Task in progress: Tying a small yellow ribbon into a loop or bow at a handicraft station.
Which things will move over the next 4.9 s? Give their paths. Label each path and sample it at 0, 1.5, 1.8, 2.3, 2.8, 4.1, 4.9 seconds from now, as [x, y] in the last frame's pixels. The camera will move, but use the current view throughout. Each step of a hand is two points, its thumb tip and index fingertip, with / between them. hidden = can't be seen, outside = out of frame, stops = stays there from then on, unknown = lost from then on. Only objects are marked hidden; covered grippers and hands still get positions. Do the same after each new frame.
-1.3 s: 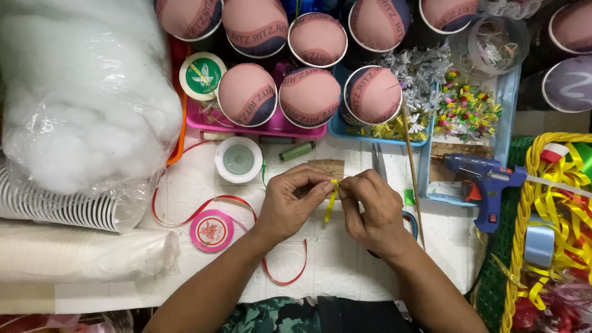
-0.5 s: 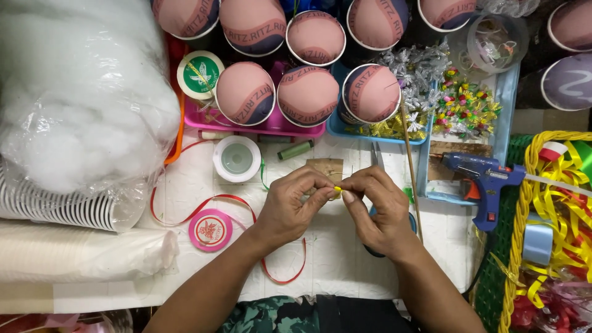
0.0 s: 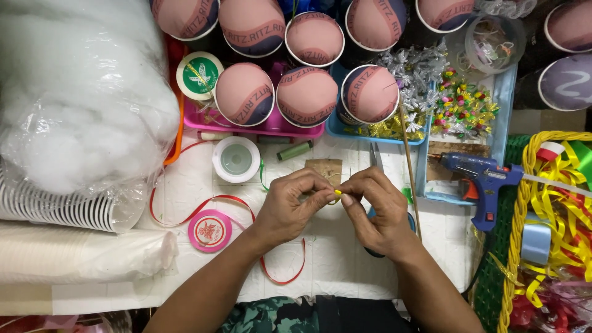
small yellow ribbon: [338, 194] [335, 199] [336, 199] [334, 201] [330, 205] [327, 197] [330, 199]
right hand: [346, 192]/[337, 191] [343, 196]/[337, 196] [344, 195]/[337, 195] [345, 191]/[338, 196] [346, 188]/[337, 196] [395, 187]/[396, 152] [344, 194]/[339, 199]

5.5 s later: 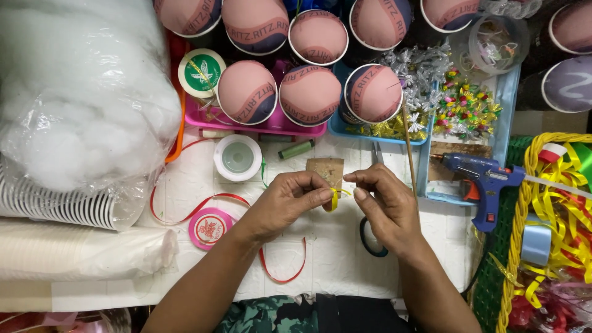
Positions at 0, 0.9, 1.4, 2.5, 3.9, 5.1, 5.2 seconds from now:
small yellow ribbon: [334, 197] [338, 193] [339, 190] [340, 189] [334, 190] [326, 179] [327, 178]
left hand: [334, 192]/[335, 196] [337, 188]/[339, 190] [339, 188]/[341, 182] [338, 188]/[341, 182] [332, 185]/[335, 180] [326, 178]/[324, 178] [327, 178]/[324, 176]
right hand: [360, 186]/[347, 179] [346, 189]/[341, 186] [350, 188]/[345, 191] [349, 187]/[346, 190] [345, 188]/[341, 191] [334, 177]/[323, 181] [337, 176]/[324, 180]

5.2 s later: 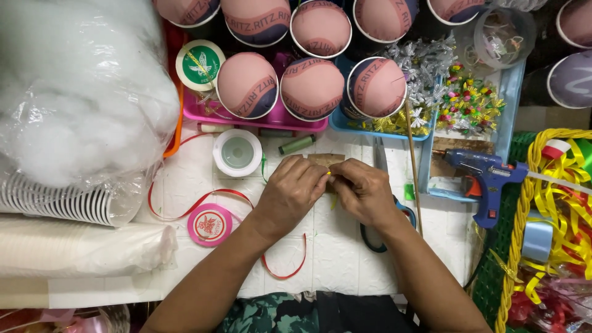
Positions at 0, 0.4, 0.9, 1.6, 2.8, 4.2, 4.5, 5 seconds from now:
small yellow ribbon: [328, 174] [330, 174] [328, 175] [324, 177] [327, 169] [317, 164] [317, 163] [320, 180]
left hand: [328, 174]/[326, 172] [329, 175]/[327, 174] [328, 176]/[324, 176] [322, 170]/[325, 167] [329, 179]/[328, 179] [310, 161]/[314, 159] [308, 158]/[313, 155] [313, 168]/[318, 167]
right hand: [339, 172]/[326, 175] [335, 174]/[330, 177] [334, 175]/[330, 176] [335, 167]/[328, 162] [332, 173]/[333, 176] unknown

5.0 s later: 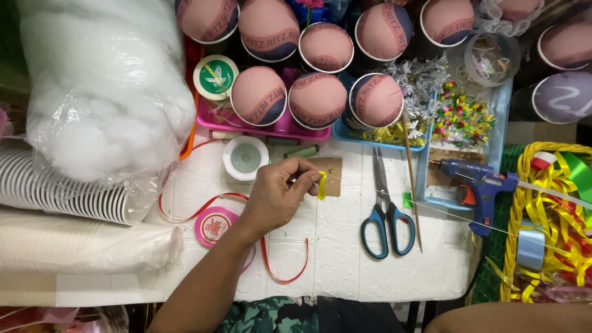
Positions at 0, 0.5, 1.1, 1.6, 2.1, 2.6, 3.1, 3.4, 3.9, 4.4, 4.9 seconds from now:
small yellow ribbon: [322, 183] [330, 187] [331, 186] [334, 188] [331, 183] [328, 177] [322, 173] [337, 162] [340, 185] [333, 178] [335, 194]
left hand: [316, 172]/[320, 171] [323, 182]/[324, 184] [325, 185]/[327, 184] [325, 193]/[329, 201] [325, 195]/[326, 197] [327, 194]/[327, 195] [326, 200]/[321, 203] [327, 199]/[325, 203] [326, 191]/[335, 188] [338, 196]/[333, 189] [329, 192]/[330, 194]

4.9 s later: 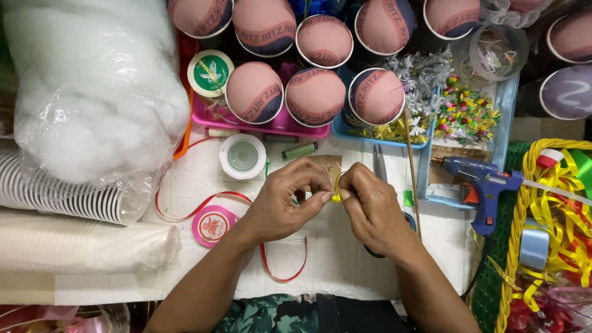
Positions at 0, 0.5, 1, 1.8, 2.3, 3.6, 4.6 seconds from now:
small yellow ribbon: [336, 194] [335, 185] [333, 193] [334, 195] [329, 190] [325, 197] [316, 190]
left hand: [330, 192]/[331, 194] [333, 194]/[329, 197] [336, 197]/[328, 195] [335, 205]/[330, 203] [323, 194]/[323, 183] [324, 180]/[330, 195] [320, 178]/[320, 185]
right hand: [347, 189]/[342, 193] [345, 190]/[341, 194] [343, 190]/[339, 195] [344, 186]/[342, 193] [343, 187]/[340, 193] [342, 188]/[338, 198] [487, 214]/[468, 188]

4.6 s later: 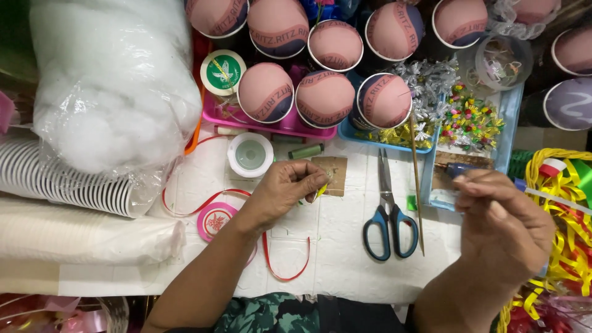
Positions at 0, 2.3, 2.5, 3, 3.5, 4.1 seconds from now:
small yellow ribbon: [322, 190] [310, 224] [315, 227] [319, 219] [323, 209] [324, 207]
sewing needle with thread: hidden [449, 221] [418, 215] [338, 202] [339, 197] [337, 197]
left hand: [326, 178]/[326, 185] [323, 207]/[318, 202] [327, 215]/[321, 206] [331, 206]/[330, 196] [331, 200]/[330, 190] [332, 200]/[330, 190]
right hand: [491, 216]/[473, 190] [557, 231]/[556, 195] [412, 215]/[423, 165] [352, 204]/[344, 200] [349, 195]/[342, 199] [344, 197]/[338, 202]

